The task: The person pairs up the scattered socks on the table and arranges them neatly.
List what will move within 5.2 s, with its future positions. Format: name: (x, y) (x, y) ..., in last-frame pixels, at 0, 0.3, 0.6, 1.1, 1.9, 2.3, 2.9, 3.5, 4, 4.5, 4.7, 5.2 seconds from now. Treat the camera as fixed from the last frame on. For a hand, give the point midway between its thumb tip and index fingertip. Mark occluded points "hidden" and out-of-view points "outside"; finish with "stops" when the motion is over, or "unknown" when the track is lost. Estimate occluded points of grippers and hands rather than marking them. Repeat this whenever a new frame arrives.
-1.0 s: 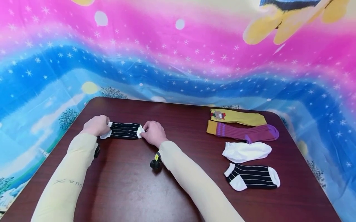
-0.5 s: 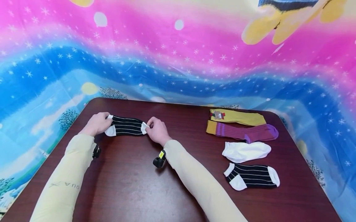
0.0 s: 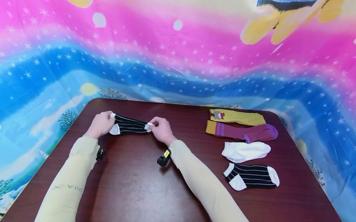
black striped ankle sock with white heel and toe: (130, 125) (132, 125) (135, 124) (141, 123) (151, 122) (156, 122) (164, 121) (172, 121) (178, 125) (187, 128) (191, 129) (202, 131)
left hand: (114, 119) (114, 120) (117, 120) (123, 119) (134, 119) (138, 120) (145, 120) (153, 120) (161, 124) (170, 127) (173, 127) (183, 130)
right hand: (150, 126) (152, 125) (156, 124) (164, 121) (174, 118) (179, 118) (188, 117) (197, 117) (202, 120) (211, 123) (214, 124) (227, 127)

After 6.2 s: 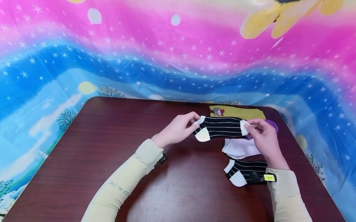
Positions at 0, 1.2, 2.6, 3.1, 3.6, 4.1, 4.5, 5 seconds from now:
black striped ankle sock with white heel and toe: (221, 127) (249, 142) (255, 169) (257, 172) (255, 172) stops
left hand: (202, 124) (227, 139) (233, 164) (234, 167) (232, 168) (234, 173) stops
right hand: (249, 125) (277, 137) (280, 163) (280, 168) (278, 168) (278, 167) (276, 163) (276, 163)

